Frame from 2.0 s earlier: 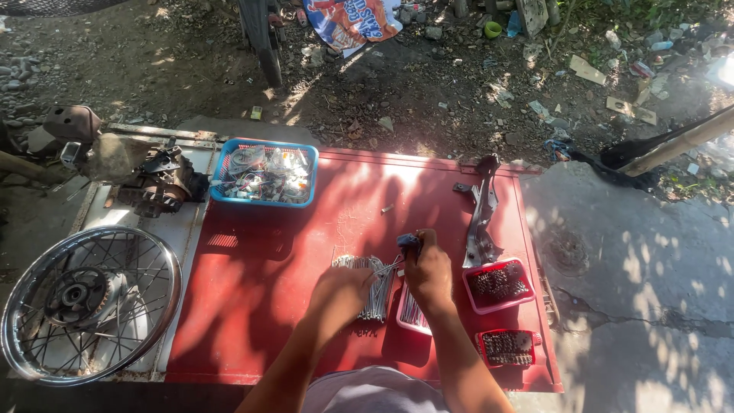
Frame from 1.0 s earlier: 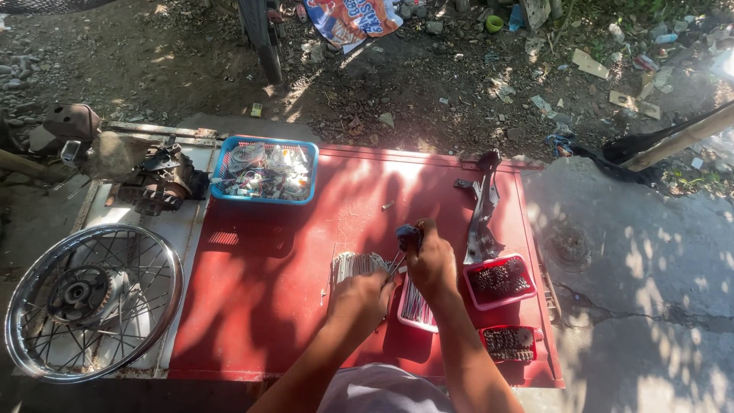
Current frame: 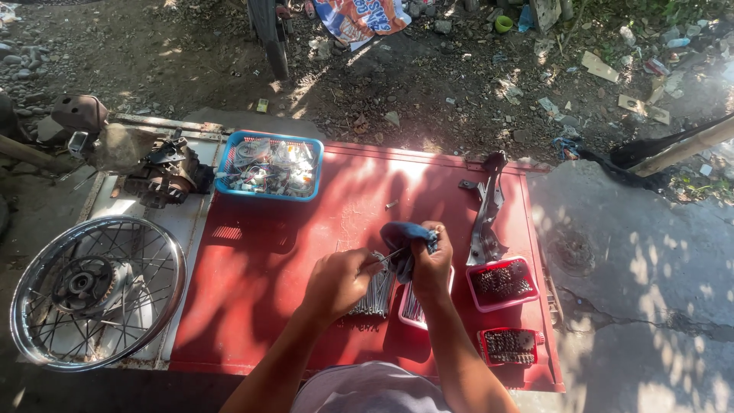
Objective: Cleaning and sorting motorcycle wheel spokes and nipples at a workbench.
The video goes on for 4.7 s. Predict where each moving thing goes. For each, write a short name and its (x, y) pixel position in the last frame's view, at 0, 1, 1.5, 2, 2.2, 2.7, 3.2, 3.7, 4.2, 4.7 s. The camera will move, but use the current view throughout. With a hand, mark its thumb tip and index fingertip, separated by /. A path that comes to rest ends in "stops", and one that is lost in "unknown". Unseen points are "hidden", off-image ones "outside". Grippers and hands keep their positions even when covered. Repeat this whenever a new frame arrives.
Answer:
blue-grey cleaning rag: (406, 244) (390, 235) (387, 245) (387, 259) (390, 268) (399, 261) (389, 279) (395, 289) (393, 281) (419, 259)
thin metal wheel spoke: (388, 256) (383, 235) (381, 241) (389, 239) (382, 240) (389, 250) (385, 244) (392, 249) (396, 246) (416, 241)
left hand: (377, 268)/(374, 266) (368, 252)/(371, 274) (370, 252)/(374, 269) (374, 253)/(375, 270) (369, 254)/(371, 270) (376, 262)/(379, 281) (372, 261)/(370, 271) (377, 263)/(377, 268) (378, 261)/(379, 266) (387, 266)/(381, 277)
right hand: (409, 234)/(413, 232) (424, 222)/(406, 219) (407, 228)/(396, 217) (396, 236)/(392, 239) (397, 249)/(387, 233) (407, 233)/(398, 235) (384, 261)/(382, 250) (381, 269)/(378, 260) (390, 253)/(385, 250) (431, 238)/(427, 244)

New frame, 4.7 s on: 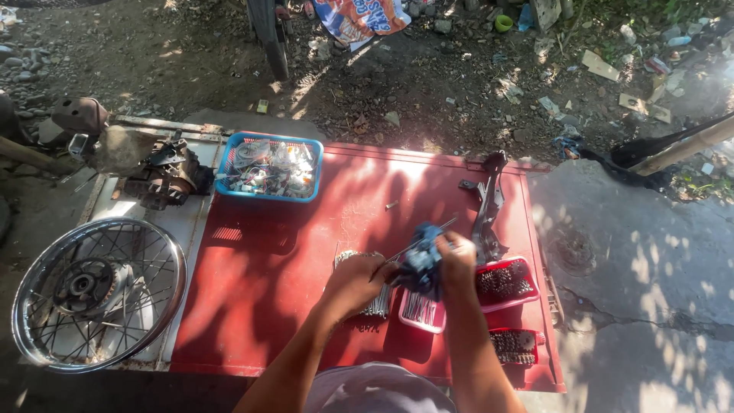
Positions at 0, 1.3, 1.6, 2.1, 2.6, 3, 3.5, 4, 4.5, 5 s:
blue-grey cleaning rag: (420, 259) (429, 238) (415, 251) (440, 244) (439, 246) (415, 253) (413, 256) (422, 260) (426, 255) (397, 278)
thin metal wheel spoke: (417, 241) (411, 250) (424, 229) (414, 251) (416, 250) (418, 244) (427, 237) (423, 249) (420, 254) (387, 267)
left hand: (388, 266)/(382, 277) (391, 269)/(384, 292) (401, 265)/(398, 286) (395, 264)/(380, 294) (389, 272)/(385, 294) (384, 266)/(381, 278) (392, 263)/(387, 276) (394, 262)/(373, 289) (390, 266)/(375, 293) (378, 268)/(377, 264)
right hand: (432, 238)/(428, 244) (452, 213)/(454, 193) (426, 227)/(423, 219) (464, 211)/(453, 210) (462, 219)/(450, 225) (424, 237)/(416, 235) (425, 232)/(416, 227) (443, 231)/(439, 226) (425, 239)/(419, 239) (403, 259)/(396, 259)

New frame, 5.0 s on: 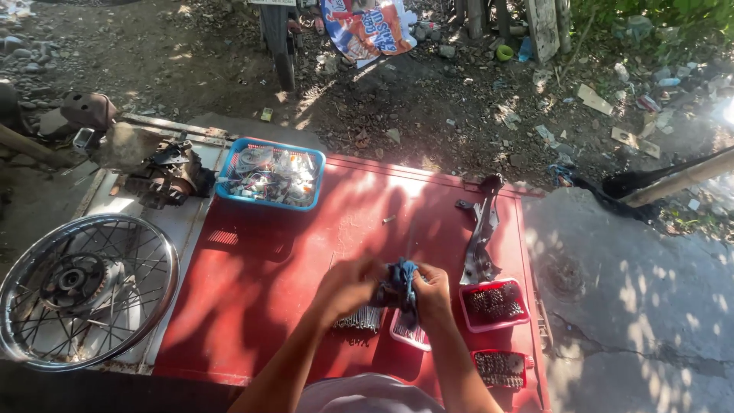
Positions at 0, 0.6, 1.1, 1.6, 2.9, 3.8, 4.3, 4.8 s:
blue-grey cleaning rag: (399, 287) (373, 316) (374, 298) (374, 304) (385, 317) (422, 313) (418, 316) (414, 310)
thin metal wheel spoke: (390, 275) (369, 233) (359, 229) (363, 229) (386, 233) (418, 279) hidden hidden
left hand: (382, 276)/(381, 271) (362, 223)/(371, 245) (365, 239)/(369, 235) (372, 240)/(376, 235) (394, 262)/(393, 255) (400, 290)/(405, 295) (409, 306)/(413, 312) (401, 304)/(401, 308)
right hand: (406, 268)/(399, 267) (379, 278)/(374, 281) (380, 285)/(374, 284) (380, 287)/(373, 288) (391, 287)/(396, 294) (436, 301)/(425, 293) (417, 300)/(417, 303) (413, 295)/(410, 295)

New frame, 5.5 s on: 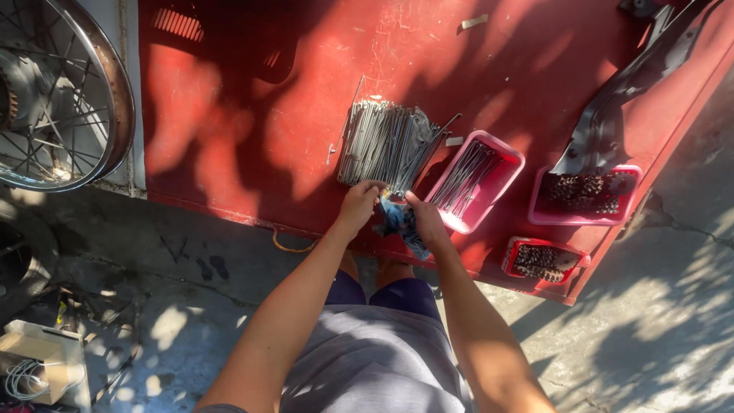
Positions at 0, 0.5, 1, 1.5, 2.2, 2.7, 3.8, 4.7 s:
blue-grey cleaning rag: (399, 220) (375, 200) (384, 206) (396, 215) (403, 208) (420, 245) (351, 297) (355, 395)
thin metal wheel spoke: hidden hidden hidden (397, 152) (338, 160) (287, 219) (292, 292) (331, 338)
left hand: (375, 192)/(384, 188) (354, 171)/(358, 164) (378, 171)/(384, 165) (388, 184)/(392, 180) (351, 189)/(354, 191) (318, 261)/(327, 251) (265, 291)/(280, 290) (248, 314)/(261, 287)
right hand: (408, 207)/(404, 198) (379, 176)/(388, 167) (387, 185)/(388, 177) (391, 188)/(394, 185) (432, 187)/(425, 181) (459, 253)/(464, 210) (395, 280)/(370, 279) (475, 372)/outside

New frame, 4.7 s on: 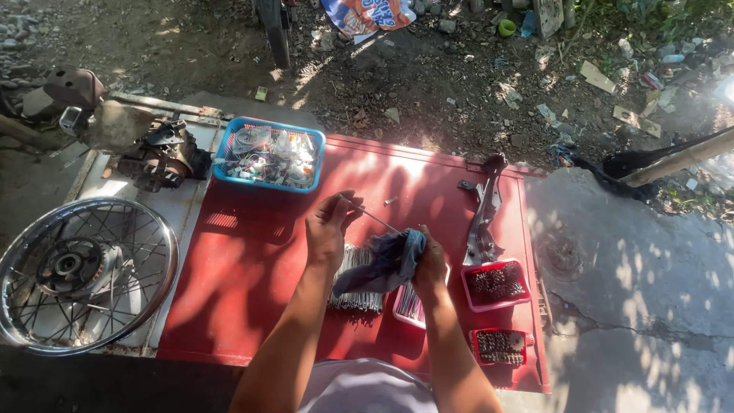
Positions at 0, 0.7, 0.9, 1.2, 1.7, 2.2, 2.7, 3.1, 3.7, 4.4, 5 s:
blue-grey cleaning rag: (384, 263) (393, 211) (396, 246) (402, 243) (397, 246) (398, 245) (407, 243) stops
thin metal wheel spoke: (372, 216) (385, 224) (386, 226) (396, 226) (390, 226) (390, 228) (397, 228) stops
left hand: (345, 202)/(349, 192) (391, 232)/(383, 219) (392, 243)/(387, 223) (402, 241)/(387, 233) (395, 229)/(381, 235) (390, 237)/(382, 245) (406, 241)/(394, 243) (400, 246)/(394, 241) (401, 243)/(396, 246) (406, 247)/(399, 242) (404, 243)/(396, 253)
right hand: (423, 220)/(417, 247) (398, 210)/(399, 219) (403, 217)/(402, 235) (420, 214)/(413, 237) (413, 216)/(411, 239) (408, 216)/(406, 242) (417, 219)/(412, 241) (422, 219)/(415, 242) stops

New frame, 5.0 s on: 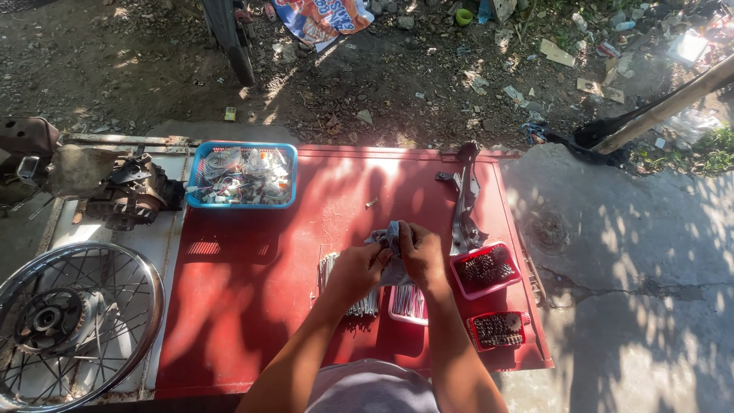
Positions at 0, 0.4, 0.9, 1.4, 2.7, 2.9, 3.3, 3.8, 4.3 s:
blue-grey cleaning rag: (391, 250) (387, 250) (387, 255) (391, 252) (378, 259) (379, 260) (403, 257) (396, 245) (381, 251)
thin metal wheel spoke: (382, 242) (377, 242) (374, 242) (380, 242) (357, 253) (355, 256) (359, 255) (357, 250) (365, 247)
left hand: (387, 254)/(381, 265) (386, 261)/(385, 262) (378, 257)/(380, 260) (379, 250)/(376, 261) (380, 259)/(382, 263) (381, 260)/(382, 262) (372, 254)/(374, 254) (381, 249)/(381, 240) (381, 259)/(385, 254)
right hand: (401, 223)/(401, 249) (398, 222)/(397, 246) (396, 231)/(394, 247) (401, 225)/(399, 244) (385, 239)/(383, 248) (387, 240)/(384, 250) (430, 235)/(419, 235) (411, 241)/(408, 226) (400, 238)/(383, 253)

